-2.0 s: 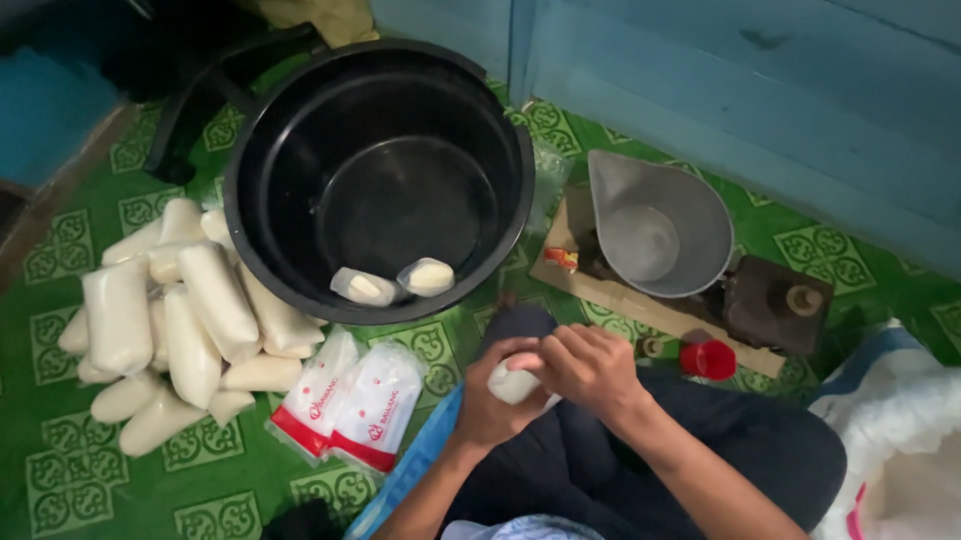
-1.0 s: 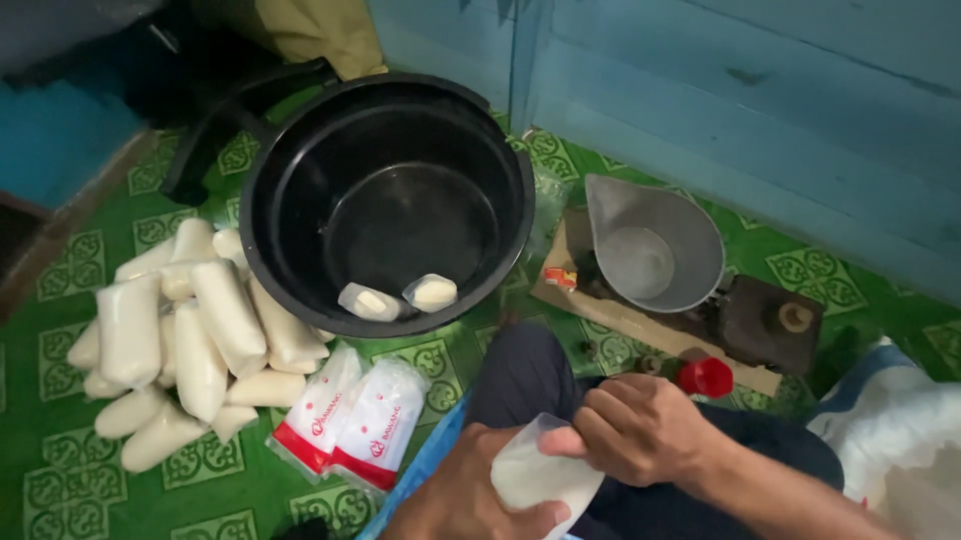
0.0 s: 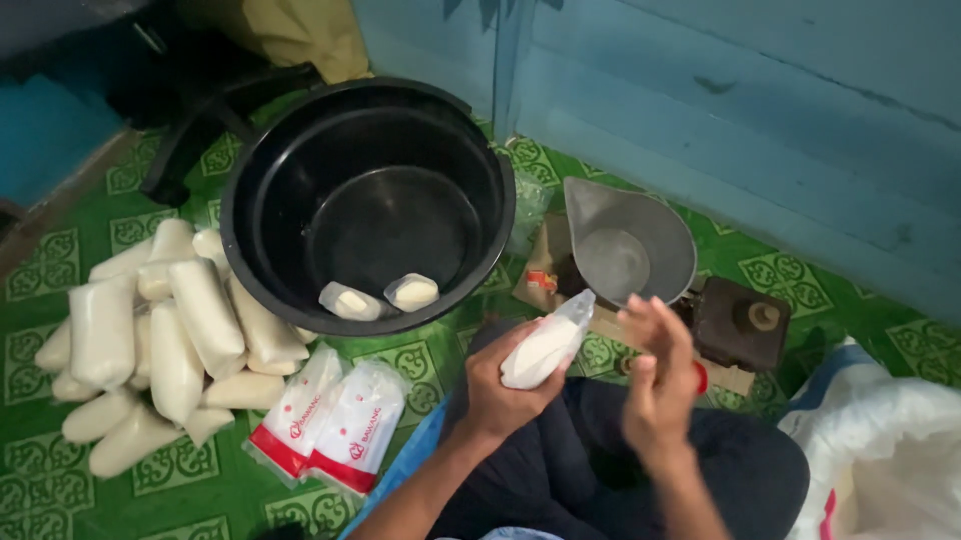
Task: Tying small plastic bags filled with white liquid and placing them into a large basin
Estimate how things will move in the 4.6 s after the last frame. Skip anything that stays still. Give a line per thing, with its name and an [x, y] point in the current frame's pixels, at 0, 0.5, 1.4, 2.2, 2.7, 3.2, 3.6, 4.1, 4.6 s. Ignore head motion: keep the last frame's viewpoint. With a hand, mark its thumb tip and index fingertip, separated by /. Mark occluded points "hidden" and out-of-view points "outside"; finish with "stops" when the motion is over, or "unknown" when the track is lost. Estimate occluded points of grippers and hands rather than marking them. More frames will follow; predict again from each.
small clear plastic bag with white filling: [541, 351] [537, 360] [539, 373] [521, 368] [524, 373] [529, 372] [509, 364] [516, 367] [528, 438]
left hand: [565, 361]/[540, 326] [571, 386]/[522, 321] [539, 432]/[505, 306] [546, 408]/[536, 343] [544, 411]/[532, 347] [552, 391]/[540, 353] [541, 382]/[526, 356] [543, 404]/[533, 350] [551, 466]/[541, 443]
right hand: [643, 358]/[655, 305] [538, 380]/[498, 362] [516, 426]/[520, 351] [544, 416]/[548, 340] [566, 362]/[567, 364] [591, 363]/[580, 333] [521, 341]/[537, 333] [517, 335]/[551, 356] [526, 396]/[583, 409]

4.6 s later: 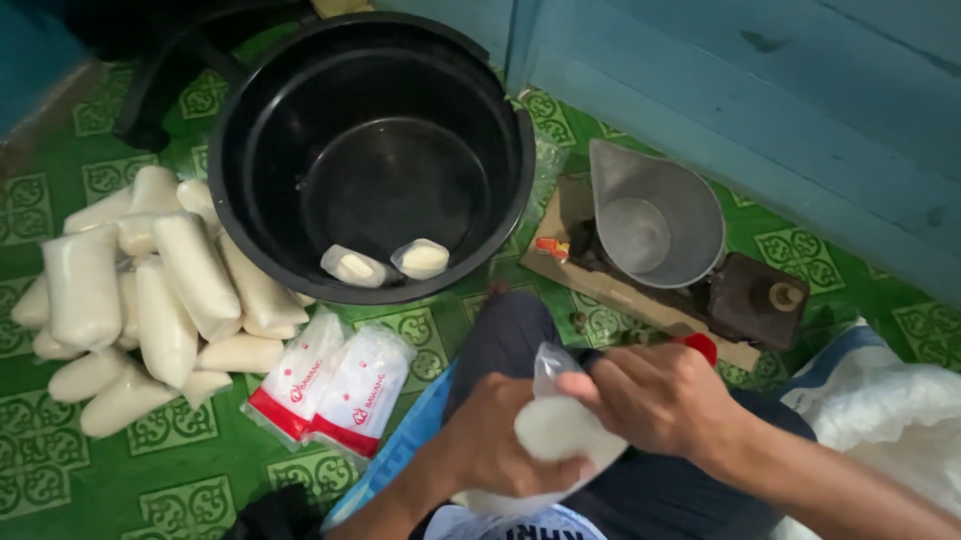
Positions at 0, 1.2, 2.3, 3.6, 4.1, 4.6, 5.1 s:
small clear plastic bag with white filling: [562, 432] [542, 347] [529, 340] [521, 346] [526, 335] [527, 342] [514, 348]
left hand: [588, 463]/[573, 435] [564, 366]/[547, 327] [510, 333]/[499, 331] [519, 339]/[491, 313] [517, 324]/[493, 311] [511, 319]/[500, 313] [510, 310]/[511, 313]
right hand: [563, 389]/[623, 404] [586, 396]/[592, 297] [575, 310]/[573, 310] [559, 317]/[559, 312] [568, 317]/[570, 314] [552, 358]/[538, 285] [525, 327]/[545, 316]

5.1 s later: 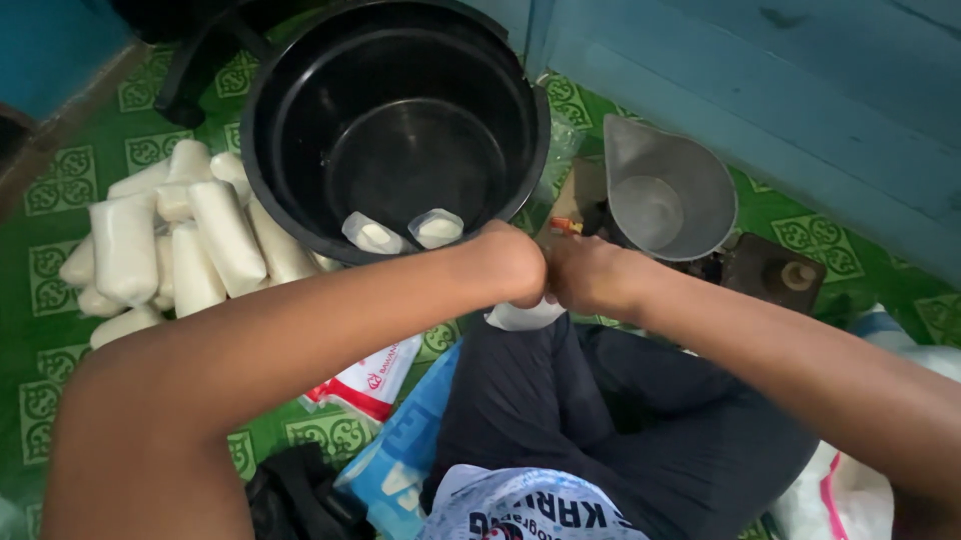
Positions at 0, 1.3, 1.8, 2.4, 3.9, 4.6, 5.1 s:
small clear plastic bag with white filling: [526, 314] [533, 316] [538, 313] [536, 318] [548, 324] [562, 352] [563, 313]
left hand: [524, 277]/[525, 280] [532, 293]/[520, 288] [535, 308]/[513, 295] [530, 299]/[513, 294] [518, 314]/[513, 326] [554, 343]/[526, 361] [572, 284]/[539, 327]
right hand: [537, 293]/[557, 283] [545, 297]/[566, 300] [561, 281]/[567, 282] [557, 287]/[573, 301] [574, 315]/[578, 315] [585, 335]/[620, 337] [580, 302]/[616, 329]

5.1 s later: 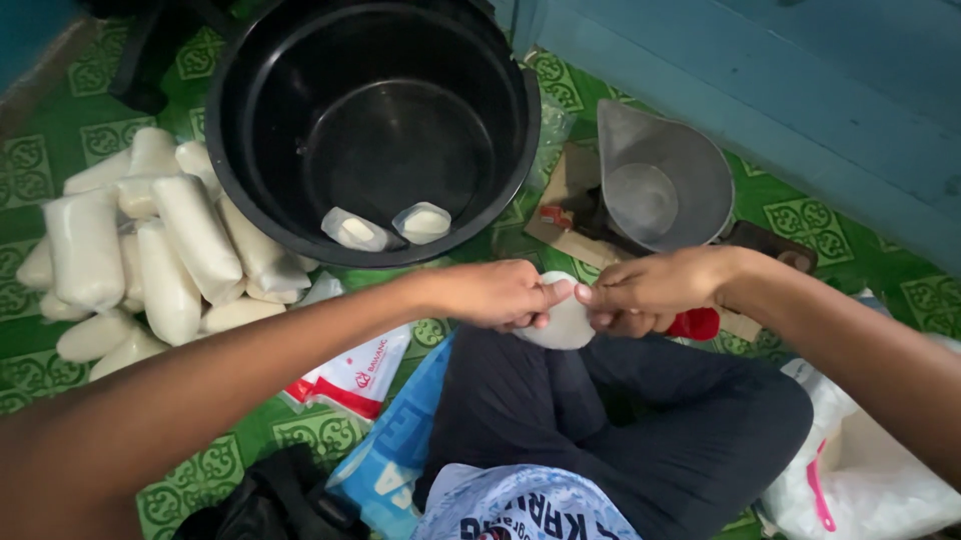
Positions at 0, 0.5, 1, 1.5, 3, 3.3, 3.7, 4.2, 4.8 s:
small clear plastic bag with white filling: [560, 316] [550, 335] [547, 341] [557, 349] outside [951, 521] [628, 339] [579, 288] [584, 300]
left hand: [570, 287]/[535, 331] [554, 322]/[542, 359] [544, 339]/[544, 377] [549, 350]/[550, 383] outside outside/[750, 505] [553, 331]/[561, 336] [586, 240]/[547, 265] [580, 270]/[578, 270]
right hand: [578, 304]/[615, 331] [561, 336]/[589, 356] [565, 348]/[580, 373] [578, 361]/[582, 386] outside/[806, 407] [921, 488]/[852, 422] [698, 347]/[670, 307] [660, 246]/[668, 272] [666, 274]/[680, 278]

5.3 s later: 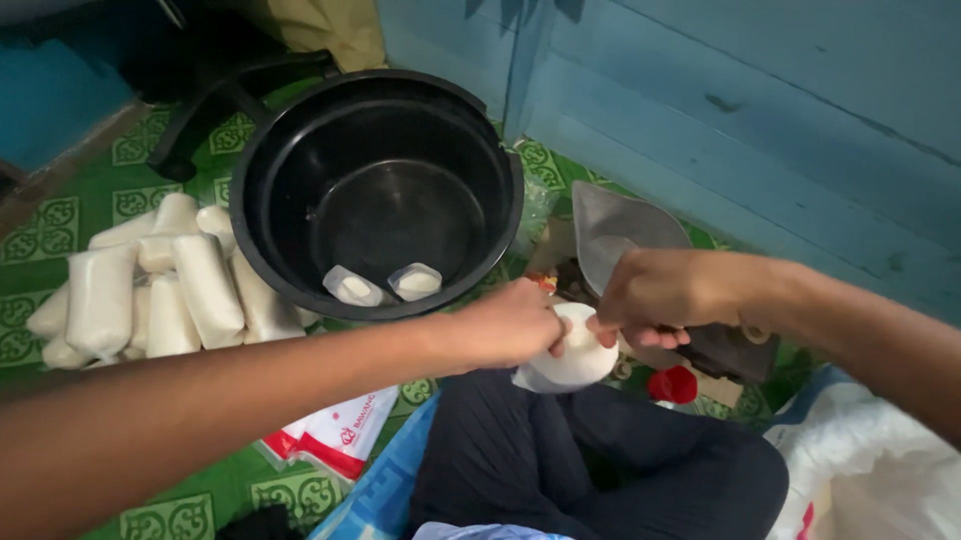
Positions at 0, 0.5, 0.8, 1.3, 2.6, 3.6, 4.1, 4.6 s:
small clear plastic bag with white filling: [569, 351] [564, 317] [645, 300] [739, 484] [519, 332] [513, 353] stops
left hand: [560, 341]/[557, 357] [576, 294]/[558, 295] [590, 341]/[593, 366] [631, 522]/[617, 513] [526, 327]/[498, 341] [512, 338]/[501, 360] [519, 350]/[513, 363] [515, 350]/[522, 347]
right hand: [601, 313]/[618, 352] [579, 322]/[577, 336] [579, 366]/[583, 380] [666, 430]/[677, 424] [541, 328]/[558, 353] [530, 340]/[534, 370] [534, 352]/[521, 371] [532, 360]/[522, 353]

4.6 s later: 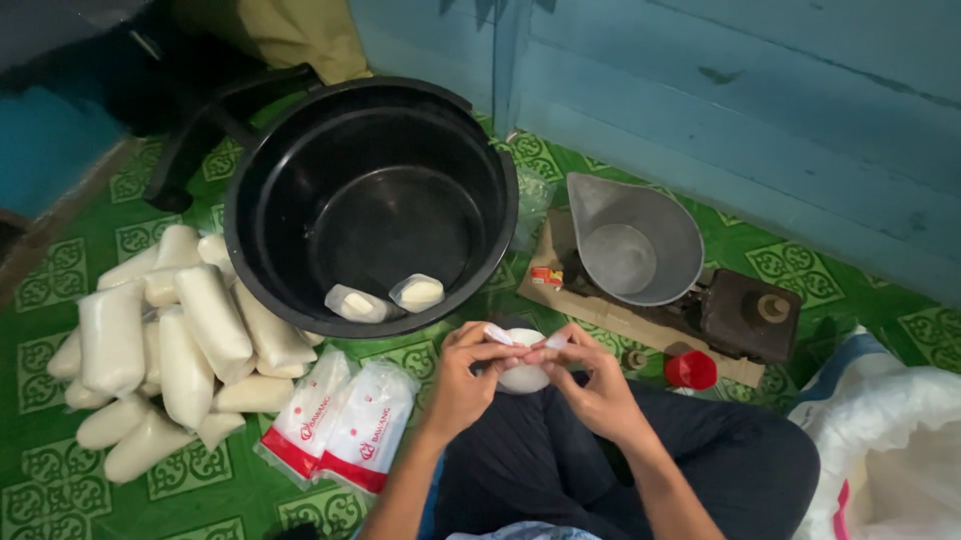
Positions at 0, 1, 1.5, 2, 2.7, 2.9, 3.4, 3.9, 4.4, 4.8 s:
small clear plastic bag with white filling: [521, 364] [532, 359] [533, 359] [534, 354] [525, 366] [526, 361] [521, 353] [524, 360] [530, 367] [540, 372]
left hand: [520, 358]/[527, 355] [536, 339]/[534, 335] [538, 342]/[520, 325] [529, 333]/[507, 313] [542, 352]/[540, 340] [535, 341]/[527, 343] [508, 329]/[503, 345] [531, 370]/[509, 344] [533, 362]/[522, 358] [548, 374]/[526, 374]
right hand: [539, 367]/[527, 361] [535, 331]/[536, 321] [538, 330]/[529, 329] [557, 328]/[536, 342] [534, 351]/[544, 362] [538, 344]/[544, 353] [546, 347]/[555, 357] [554, 349]/[546, 351] [542, 365]/[551, 362] [554, 362]/[556, 363]

